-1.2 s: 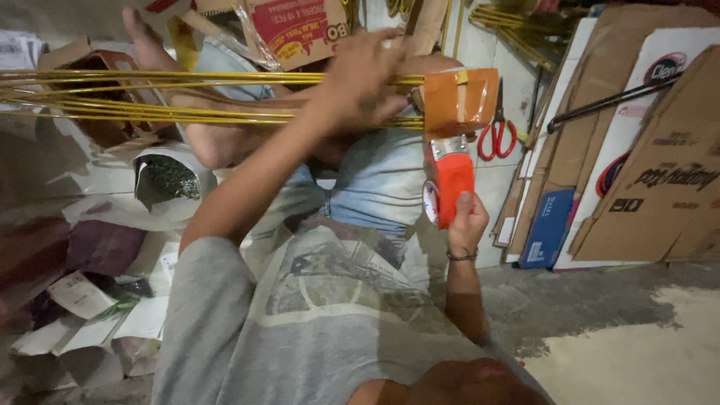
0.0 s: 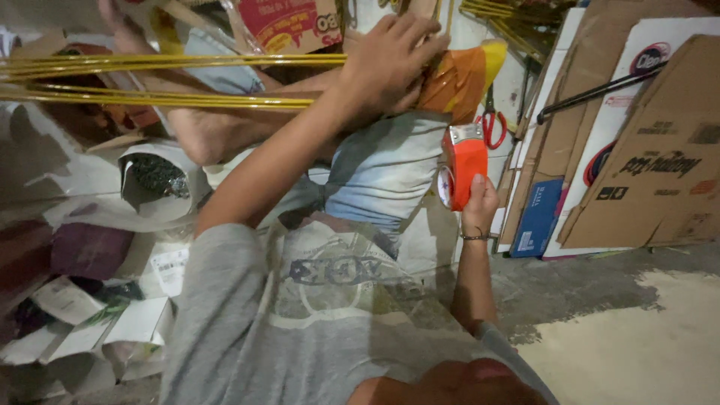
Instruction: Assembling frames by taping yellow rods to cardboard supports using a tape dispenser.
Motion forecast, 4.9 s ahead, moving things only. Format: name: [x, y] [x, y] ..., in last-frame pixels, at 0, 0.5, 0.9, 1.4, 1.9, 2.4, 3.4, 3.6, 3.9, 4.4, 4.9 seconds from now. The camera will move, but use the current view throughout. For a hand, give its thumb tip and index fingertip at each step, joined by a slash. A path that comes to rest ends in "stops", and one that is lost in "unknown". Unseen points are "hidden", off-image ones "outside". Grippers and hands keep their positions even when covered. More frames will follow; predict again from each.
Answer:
yellow rod bundle with taped end: [248, 81] [240, 111] [229, 74] [233, 99] [243, 80] [249, 82] [267, 90] [249, 92] [247, 97] [248, 90] [278, 77]
orange tape dispenser: [465, 169] [486, 149] [450, 162] [465, 156] [464, 128] [455, 158] [445, 176] [444, 169] [441, 170] [468, 105] [458, 168]
left hand: [417, 87]/[442, 40] [379, 102]/[354, 93] [331, 36]/[341, 21] [349, 91]/[351, 42] [351, 70]/[344, 62] [378, 61]/[392, 25] [368, 88]/[390, 91] [365, 85]/[360, 86] [358, 93]/[371, 55] [368, 81]/[365, 37] [401, 58]/[380, 6]
right hand: [479, 177]/[468, 182] [508, 163]/[495, 147] [478, 165]/[452, 178] [488, 163]/[469, 168] [488, 141]/[469, 148] [480, 166]/[459, 172] [463, 189]/[451, 194] [463, 181]/[446, 182] [458, 182]/[446, 186] [482, 127]/[470, 128] [477, 176]/[470, 187]

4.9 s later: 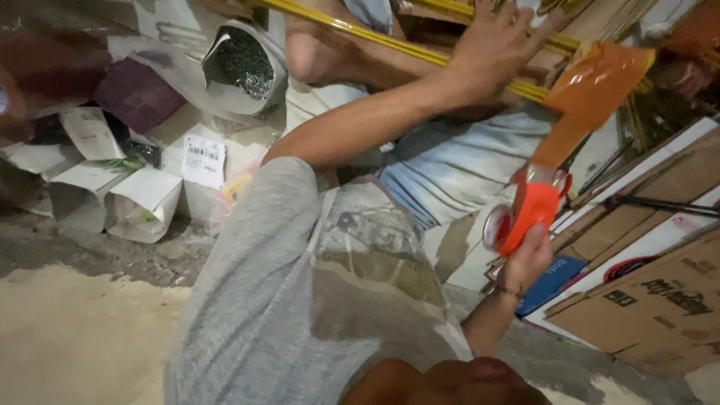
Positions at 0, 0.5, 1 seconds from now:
yellow rod bundle with taped end: [411, 28] [400, 83] [379, 54]
orange tape dispenser: [526, 208] [500, 228] [472, 221]
left hand: [540, 76]/[561, 14] [492, 145]/[497, 140] [552, 208]/[608, 166]
right hand: [544, 225]/[525, 231] [515, 231]/[507, 243] [504, 215]/[514, 215]

